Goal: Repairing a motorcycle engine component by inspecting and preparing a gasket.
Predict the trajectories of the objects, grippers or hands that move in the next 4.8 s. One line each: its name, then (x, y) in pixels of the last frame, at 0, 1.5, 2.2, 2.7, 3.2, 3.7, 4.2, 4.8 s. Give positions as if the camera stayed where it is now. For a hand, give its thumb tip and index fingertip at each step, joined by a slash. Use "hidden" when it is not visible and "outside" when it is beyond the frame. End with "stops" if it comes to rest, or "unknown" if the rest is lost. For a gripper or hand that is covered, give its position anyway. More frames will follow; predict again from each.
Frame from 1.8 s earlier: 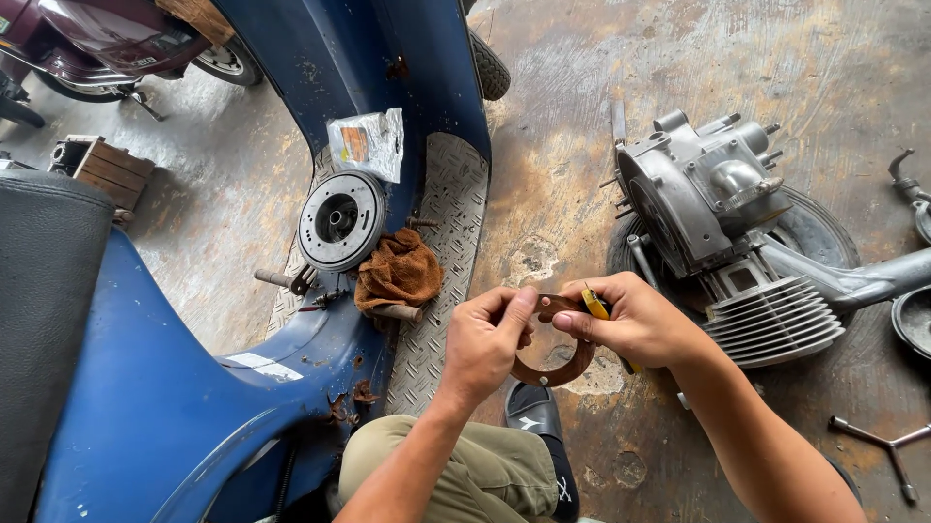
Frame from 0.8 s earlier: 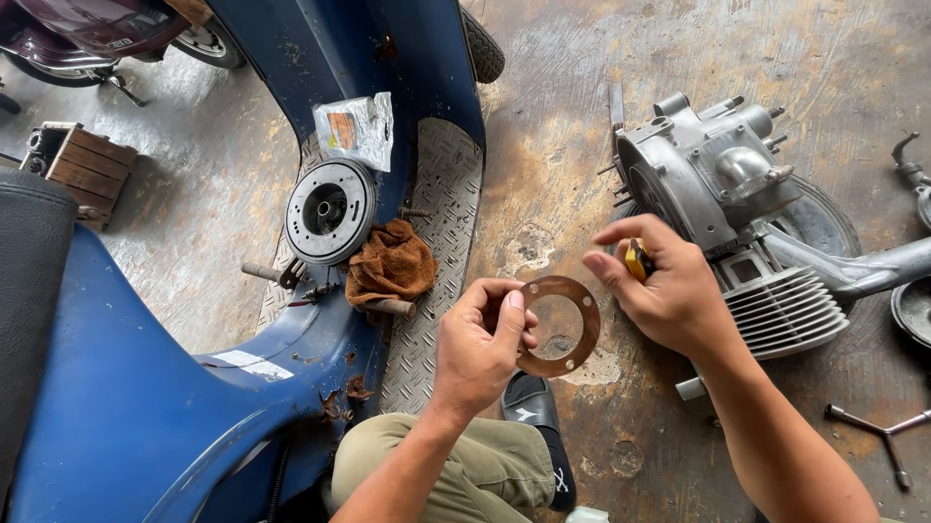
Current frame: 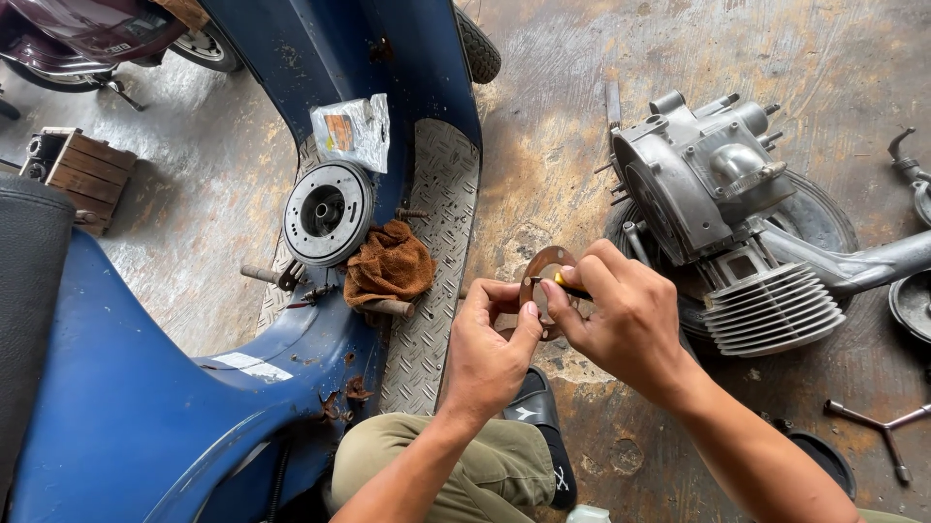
yellow utility knife: (570, 283) (574, 291) (594, 364) (581, 365) (573, 365) (577, 366) stops
right hand: (552, 279)/(572, 286) (544, 281)/(561, 285) (543, 291)/(546, 298) (542, 293)/(544, 306) (541, 289)/(541, 303) (541, 293)/(542, 303) stops

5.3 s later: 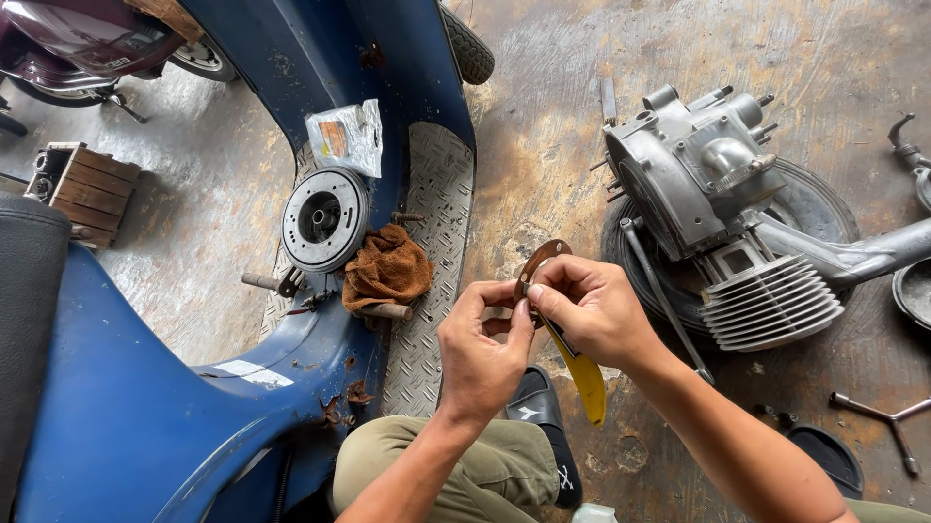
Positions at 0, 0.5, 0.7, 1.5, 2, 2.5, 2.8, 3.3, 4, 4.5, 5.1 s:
copper ring gasket: (543, 279) (545, 281) (544, 282) (516, 293) (506, 290) (511, 319) stops
yellow utility knife: (577, 365) (575, 368) (572, 368) (606, 299) (585, 313) (594, 308) (585, 285) (583, 323) (597, 356) (597, 357) (593, 349)
left hand: (525, 302)/(520, 289) (527, 304)/(523, 290) (526, 305)/(521, 289) (479, 262)/(485, 276) (456, 257)/(469, 277) (510, 286)/(514, 281) (490, 280)/(510, 279) (491, 284)/(510, 274) (499, 290)/(514, 279) stops
right hand: (535, 296)/(539, 308) (534, 297)/(539, 311) (533, 296)/(535, 308) (593, 224)/(592, 236) (540, 278)/(544, 277) (553, 289)/(547, 284) (572, 286)/(561, 247) (547, 296)/(541, 282) (550, 307)/(548, 307) (543, 306)/(546, 309) (539, 310)/(550, 318)

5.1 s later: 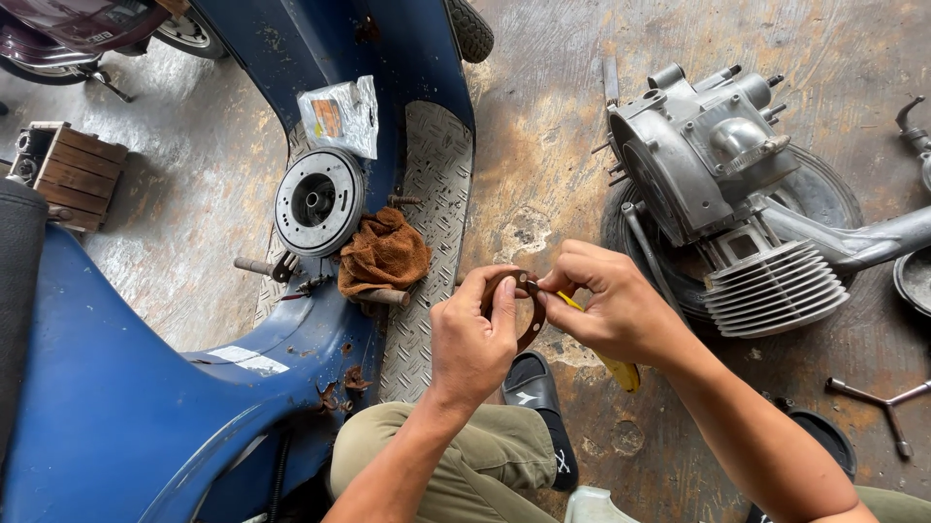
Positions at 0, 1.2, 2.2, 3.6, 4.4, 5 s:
yellow utility knife: (596, 337) (596, 339) (604, 314) (579, 345) (580, 343) (571, 297)
left hand: (507, 280)/(520, 268) (507, 283)/(520, 274) (503, 281)/(520, 272) (507, 286)/(509, 274) (507, 287)/(506, 276) (496, 274)/(505, 256)
right hand: (542, 298)/(553, 305) (541, 293)/(556, 304) (577, 263)/(572, 263) (545, 287)/(541, 284) (540, 281)/(541, 277) (566, 245)/(558, 239)

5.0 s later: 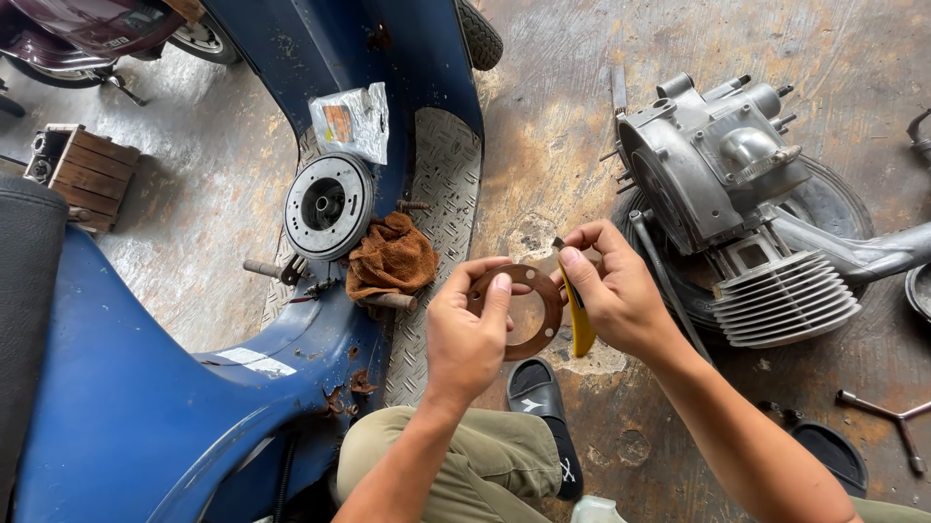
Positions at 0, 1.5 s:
copper ring gasket: (515, 311) (538, 244)
left hand: (501, 278)/(510, 261) (511, 281)/(493, 239)
right hand: (570, 251)/(562, 245) (552, 307)/(557, 286)

